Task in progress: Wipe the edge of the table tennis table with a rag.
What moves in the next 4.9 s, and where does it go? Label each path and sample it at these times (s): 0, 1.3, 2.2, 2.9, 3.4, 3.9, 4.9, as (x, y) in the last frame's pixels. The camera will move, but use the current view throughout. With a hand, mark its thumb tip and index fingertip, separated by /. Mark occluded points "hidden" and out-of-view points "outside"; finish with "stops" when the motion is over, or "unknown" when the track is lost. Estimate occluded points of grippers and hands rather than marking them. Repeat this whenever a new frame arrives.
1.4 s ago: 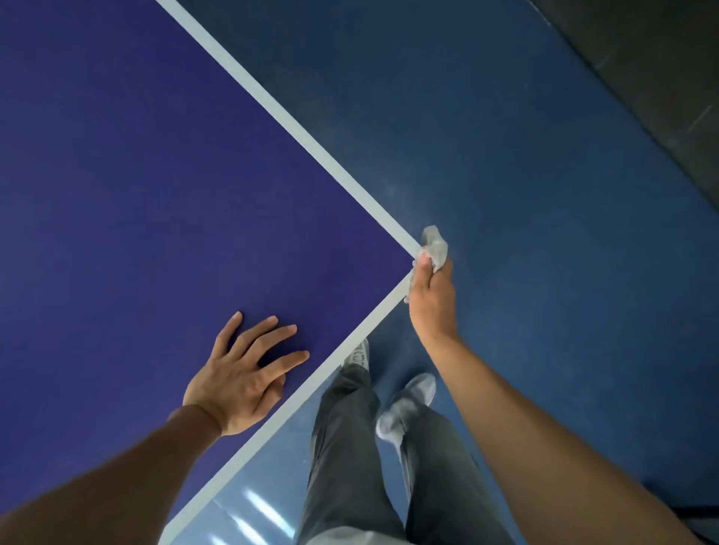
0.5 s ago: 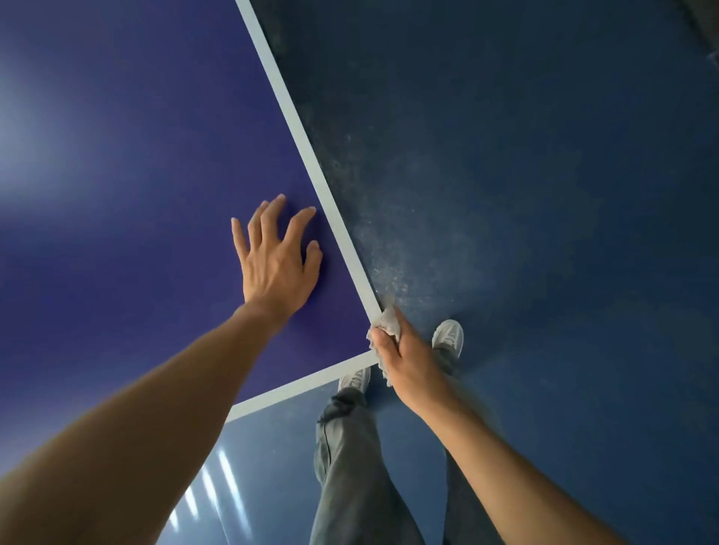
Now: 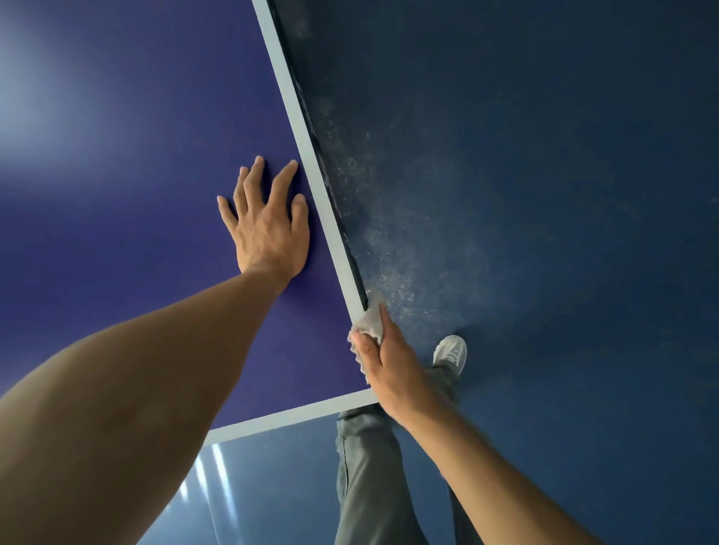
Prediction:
small light grey rag: (368, 324) (309, 130) (278, 41) outside (280, 47) outside outside
left hand: (292, 199)/(288, 167) (289, 201)/(289, 166) (289, 202)/(284, 172) (291, 200)/(288, 173) (226, 48)/(219, 33) outside outside
right hand: (357, 331)/(375, 300) (298, 134)/(302, 145) (265, 39)/(277, 60) outside/(249, 2) (261, 39)/(292, 36) outside outside

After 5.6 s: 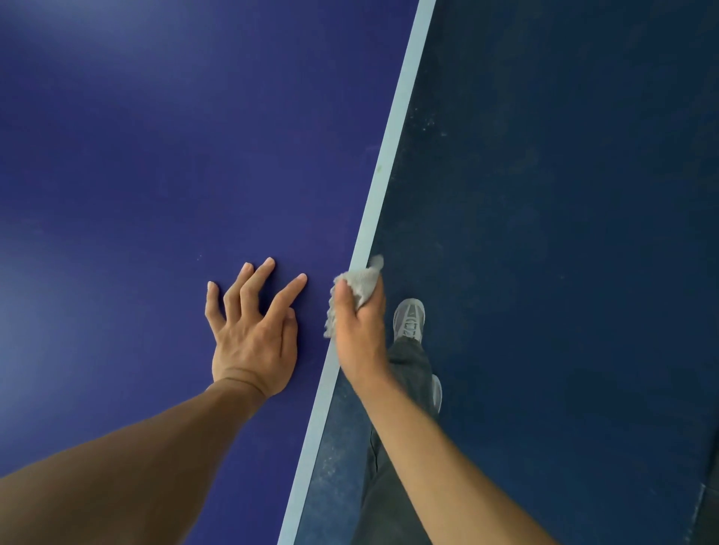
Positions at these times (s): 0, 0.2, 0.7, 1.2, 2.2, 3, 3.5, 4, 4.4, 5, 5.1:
small light grey rag: (357, 287) (372, 227) (398, 132) (416, 48) (416, 68) (496, 2) outside outside outside outside outside
left hand: (281, 309)/(294, 275) (282, 310)/(294, 275) (283, 311)/(296, 277) (280, 307)/(291, 276) outside outside outside outside outside outside outside
right hand: (339, 279)/(350, 264) (356, 224)/(356, 232) (380, 126)/(388, 134) (397, 44)/(392, 65) (400, 59)/(417, 48) outside outside outside outside outside outside

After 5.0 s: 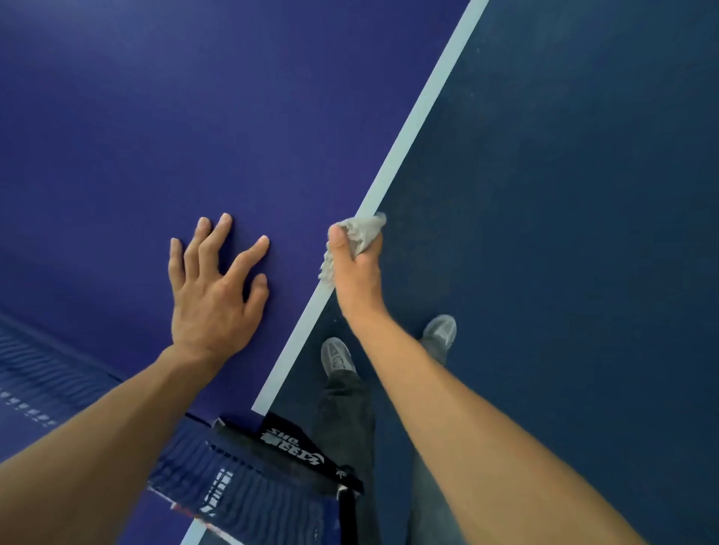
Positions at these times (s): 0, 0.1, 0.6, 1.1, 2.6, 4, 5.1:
small light grey rag: (355, 236) (356, 233) (435, 85) outside outside outside outside
left hand: (255, 271)/(255, 240) (257, 267)/(254, 238) (388, 53)/(391, 21) outside outside outside outside
right hand: (337, 225)/(349, 223) (332, 225)/(350, 218) (415, 77)/(433, 89) outside outside outside outside

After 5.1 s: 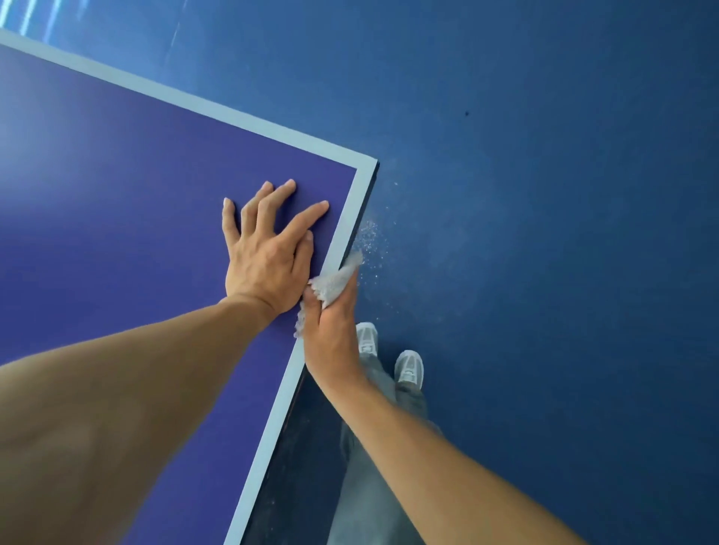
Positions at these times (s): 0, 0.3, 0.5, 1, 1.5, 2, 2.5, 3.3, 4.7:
small light grey rag: (329, 287) (364, 190) (348, 133) (329, 141) (352, 161) (273, 127) (172, 94) (57, 54) outside
left hand: (300, 231)/(317, 204) (297, 230)/(306, 201) (298, 231)/(309, 203) (296, 230)/(308, 203) (297, 227)/(301, 198) (132, 80)/(114, 66) (89, 80)/(76, 71) (98, 86)/(69, 73) (28, 58)/(21, 62)
right hand: (310, 287)/(350, 252) (349, 190)/(355, 180) (345, 131)/(343, 142) (310, 132)/(317, 154) (336, 152)/(343, 161) (260, 120)/(275, 112) (151, 87)/(175, 83) (33, 44)/(61, 70) outside

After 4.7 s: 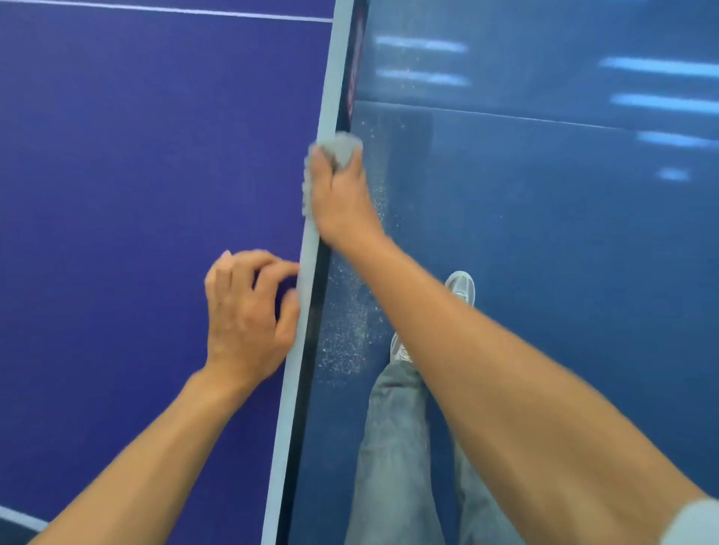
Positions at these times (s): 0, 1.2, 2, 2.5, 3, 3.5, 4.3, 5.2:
small light grey rag: (334, 154) (362, 10) outside outside outside outside outside outside
left hand: (283, 285)/(285, 265) (291, 13)/outside (297, 17)/outside (301, 16)/outside outside outside outside outside
right hand: (311, 149)/(338, 158) outside/(365, 25) outside outside outside outside outside outside

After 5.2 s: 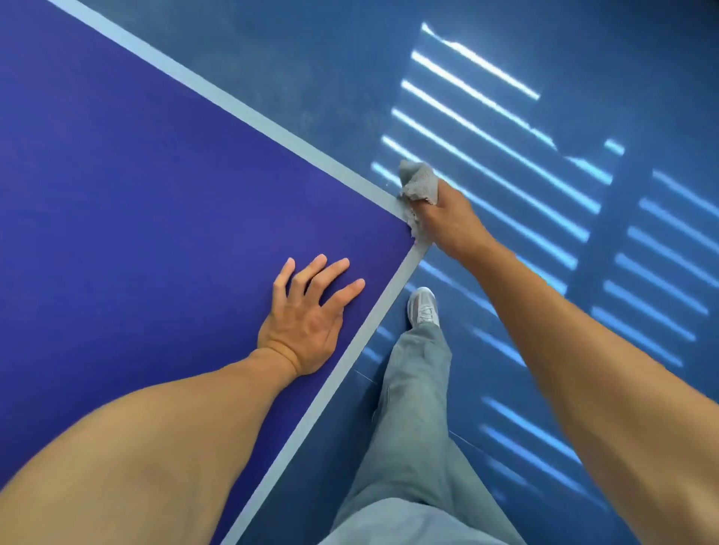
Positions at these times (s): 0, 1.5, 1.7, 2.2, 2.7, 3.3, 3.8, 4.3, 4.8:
small light grey rag: (418, 188) (354, 185) (394, 205) (251, 113) (239, 108) (150, 61) (64, 11) outside outside
left hand: (335, 306)/(354, 277) (221, 117)/(198, 97) (220, 123)/(202, 105) (209, 120)/(200, 107) (211, 127)/(193, 107) (210, 120)/(194, 115) (13, 20)/outside outside outside
right hand: (410, 199)/(407, 203) (348, 194)/(353, 193) (389, 215)/(381, 205) (240, 119)/(239, 127) (228, 119)/(236, 131) (135, 69)/(157, 66) (50, 17)/(73, 18) outside outside

